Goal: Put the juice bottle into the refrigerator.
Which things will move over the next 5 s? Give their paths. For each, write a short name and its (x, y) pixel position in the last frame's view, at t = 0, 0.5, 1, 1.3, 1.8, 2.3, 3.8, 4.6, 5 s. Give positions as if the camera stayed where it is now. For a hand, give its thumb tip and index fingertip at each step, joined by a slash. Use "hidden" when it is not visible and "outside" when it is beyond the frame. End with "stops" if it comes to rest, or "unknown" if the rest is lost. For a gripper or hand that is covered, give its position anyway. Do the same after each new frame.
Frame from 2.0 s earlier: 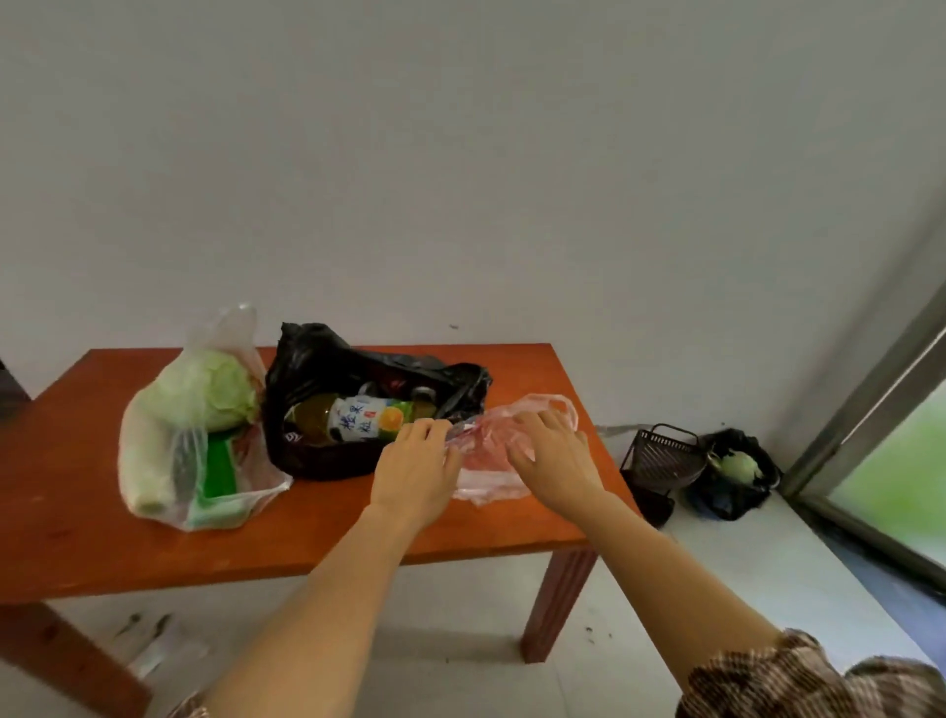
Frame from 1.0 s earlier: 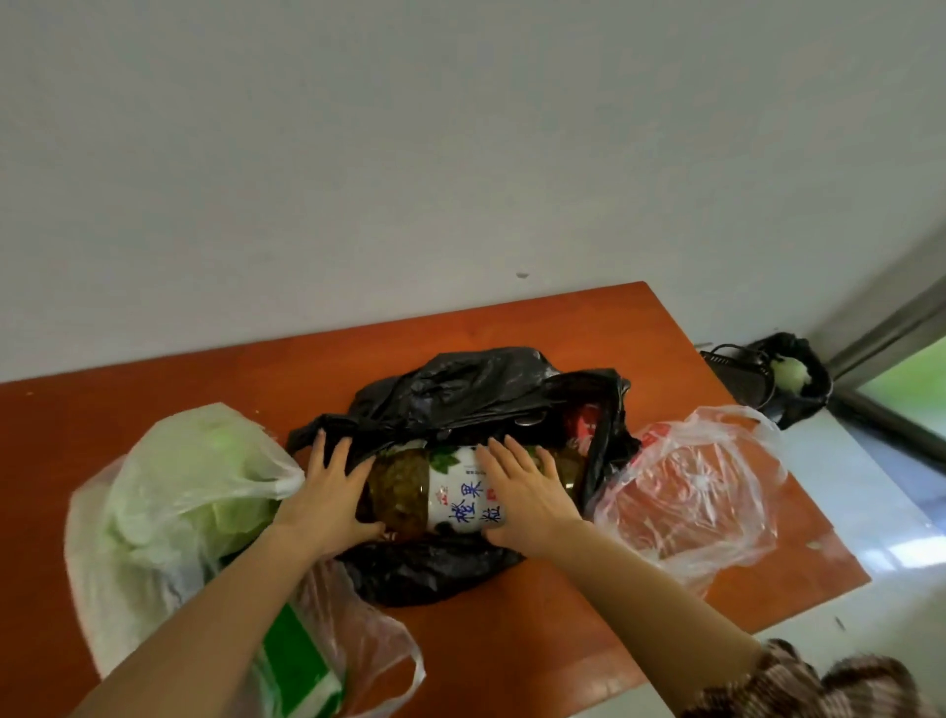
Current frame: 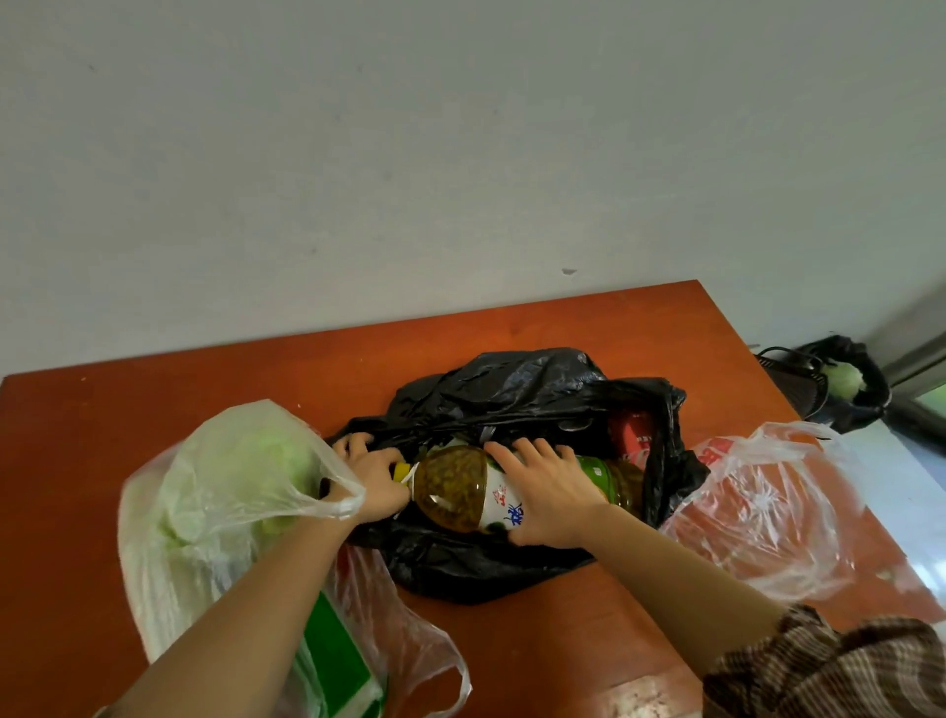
orange juice bottle with yellow cap: (510, 490) (548, 444) (676, 490) (676, 472) (696, 464) outside hidden hidden hidden
left hand: (406, 486)/(405, 464) (528, 385)/(535, 364) (657, 428)/(678, 402) (681, 536)/(648, 399) (719, 528)/(675, 413) outside unknown
right hand: (506, 533)/(487, 436) (537, 510)/(572, 398) (699, 501)/(719, 398) (693, 442)/(708, 382) (705, 436)/(734, 371) outside unknown

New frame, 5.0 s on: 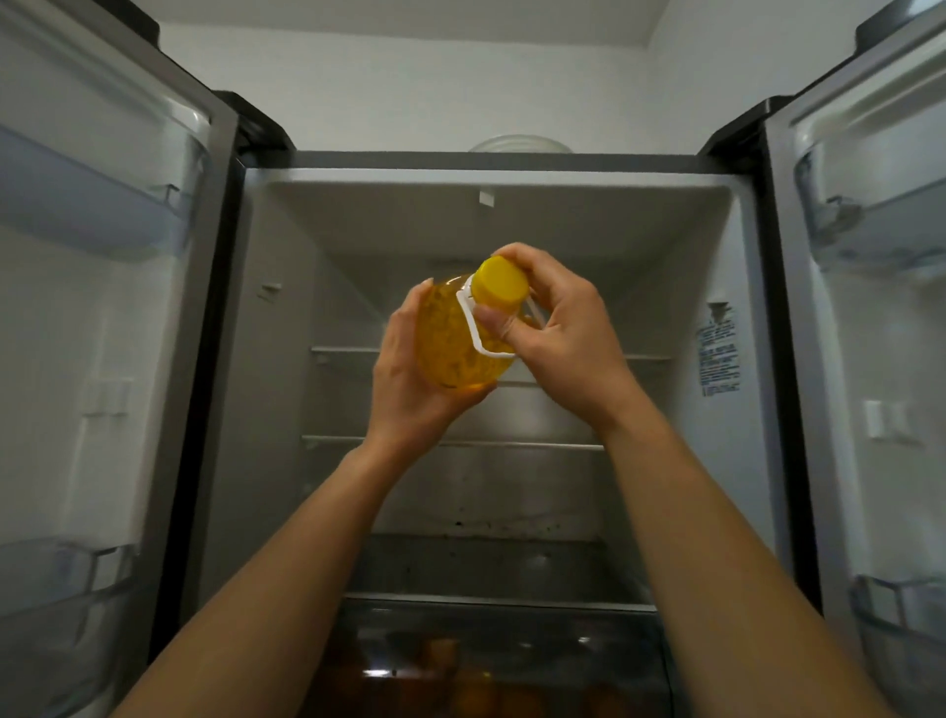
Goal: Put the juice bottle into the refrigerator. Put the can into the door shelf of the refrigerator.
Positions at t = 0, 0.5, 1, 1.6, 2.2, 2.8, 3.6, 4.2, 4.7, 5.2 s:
orange juice bottle with yellow cap: (464, 329) (440, 397) (414, 404) (424, 405) stops
left hand: (501, 372)/(427, 281) (450, 428)/(414, 361) (373, 380)/(390, 397) (383, 400)/(400, 418) (359, 504)/(363, 473) unknown
right hand: (469, 303)/(487, 260) (433, 409)/(448, 371) (413, 406)/(418, 381) (428, 416)/(436, 404) (446, 521)/(457, 474) unknown

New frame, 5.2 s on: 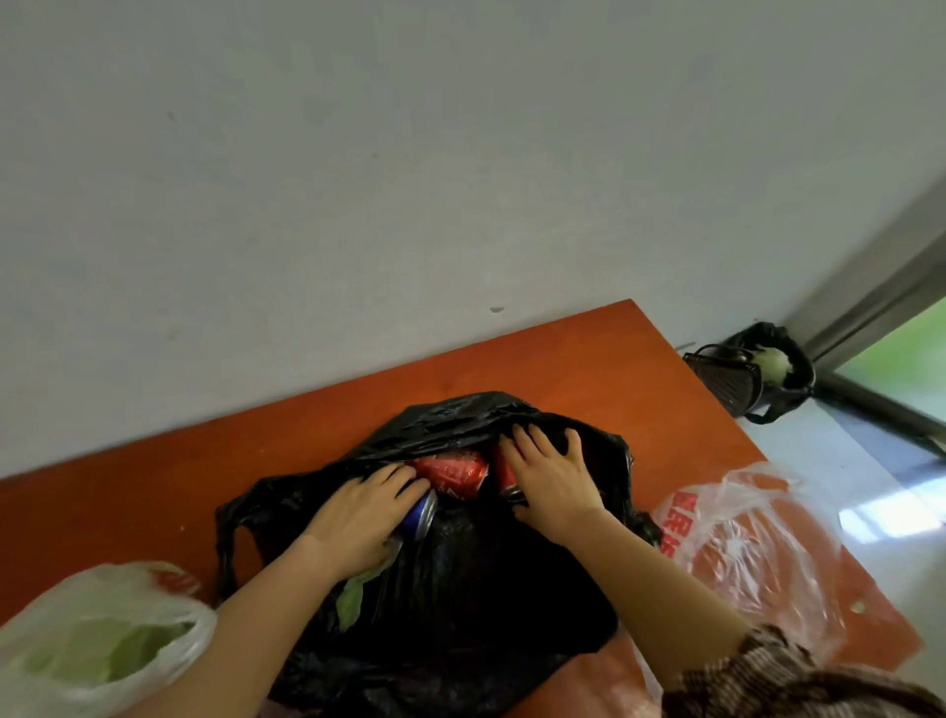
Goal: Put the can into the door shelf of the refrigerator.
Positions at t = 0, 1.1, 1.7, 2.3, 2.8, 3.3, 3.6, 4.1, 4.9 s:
blue soda can: (412, 514) (452, 505) outside hidden hidden hidden hidden hidden hidden
red cola can: (510, 471) (532, 478) outside hidden hidden hidden hidden hidden hidden
left hand: (379, 586)/(409, 506) (472, 533)/(453, 459) outside unknown
right hand: (513, 500)/(502, 426) (528, 462)/(537, 450) outside unknown

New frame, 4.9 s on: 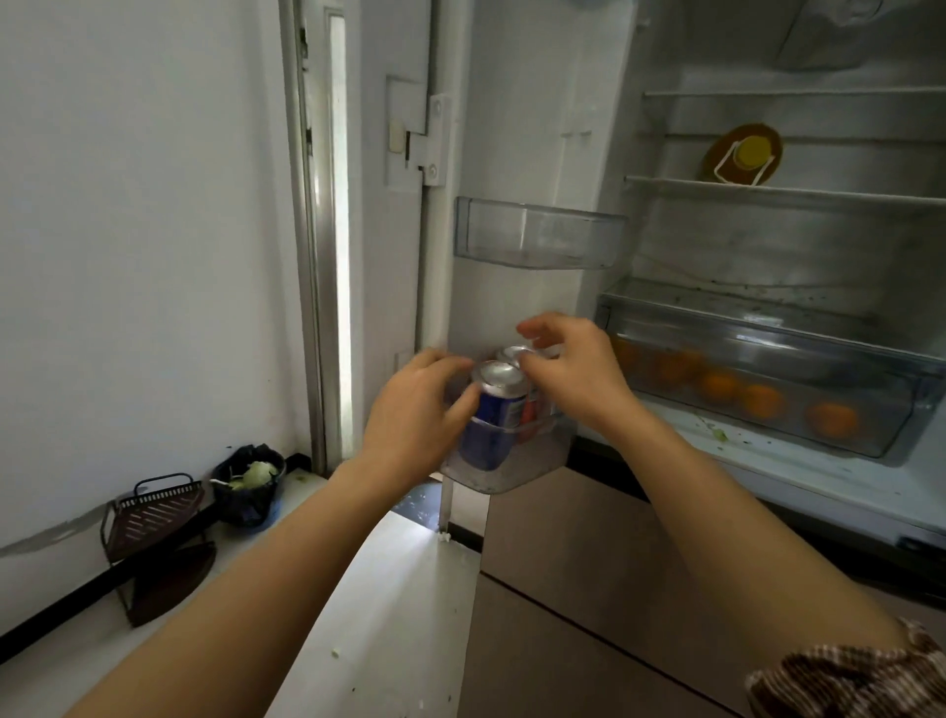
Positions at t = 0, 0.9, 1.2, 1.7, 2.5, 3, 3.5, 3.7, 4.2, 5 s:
left hand: (476, 381)/(474, 357) outside outside outside outside outside outside outside outside outside
right hand: (518, 349)/(515, 324) outside outside outside outside outside outside outside outside outside

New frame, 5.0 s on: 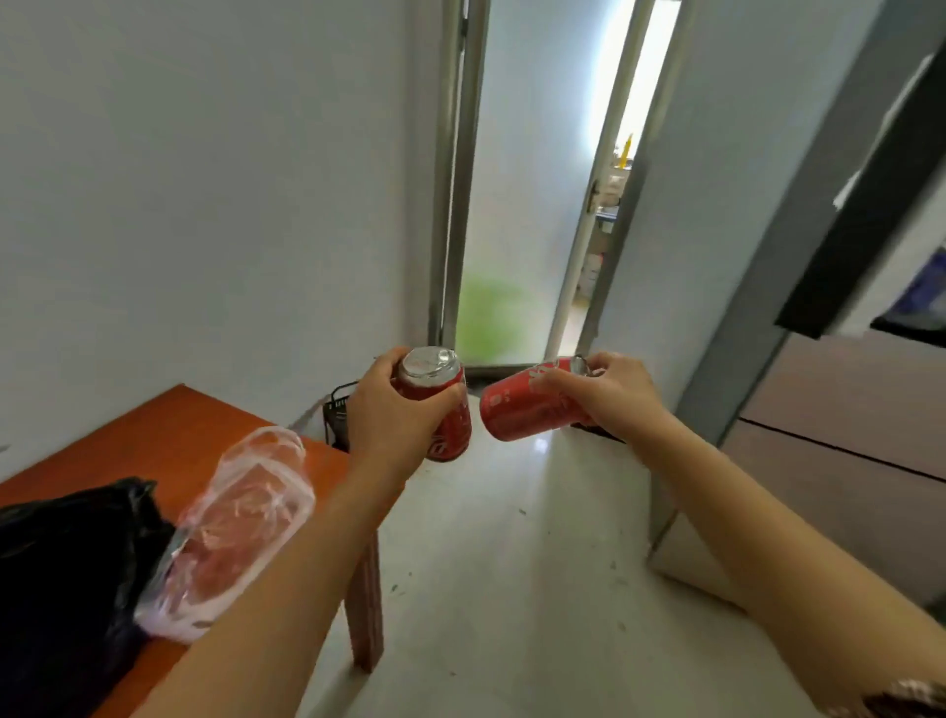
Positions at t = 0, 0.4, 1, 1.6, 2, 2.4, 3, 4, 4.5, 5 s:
red cola can: (435, 403) (798, 387) outside outside outside outside outside outside stops
red cola can: (532, 401) (921, 405) outside outside outside outside outside stops
left hand: (461, 384)/(420, 345) (839, 371)/(768, 314) outside outside outside outside outside outside outside/(942, 35) (536, 314)/(478, 283)
right hand: (529, 375)/(561, 377) (943, 377)/outside outside outside outside outside outside outside outside (586, 327)/(561, 275)

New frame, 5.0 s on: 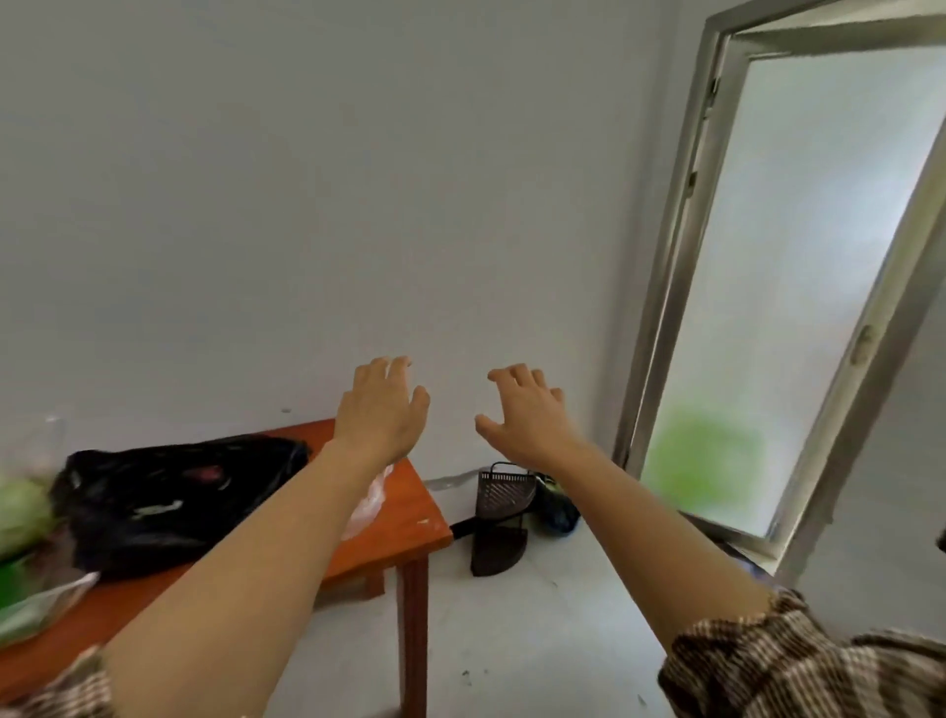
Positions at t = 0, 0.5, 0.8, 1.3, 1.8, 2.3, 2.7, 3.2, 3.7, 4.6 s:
red cola can: (207, 475) (207, 475) (207, 475) (207, 475) (206, 476) (205, 459) (261, 424) (462, 477) outside hidden
left hand: (418, 380)/(403, 354) (228, 411)/(219, 397) (171, 442)/(160, 430) (166, 469)/(172, 444) (169, 492)/(171, 469) (170, 485)/(171, 470) (235, 428)/(240, 413) (444, 460)/(459, 432) outside unknown
right hand: (478, 408)/(490, 368) (290, 423)/(305, 403) (232, 446)/(244, 431) (207, 466)/(214, 452) (200, 484)/(222, 455) (200, 446)/(214, 460) (258, 412)/(269, 429) (446, 474)/(471, 489) outside unknown

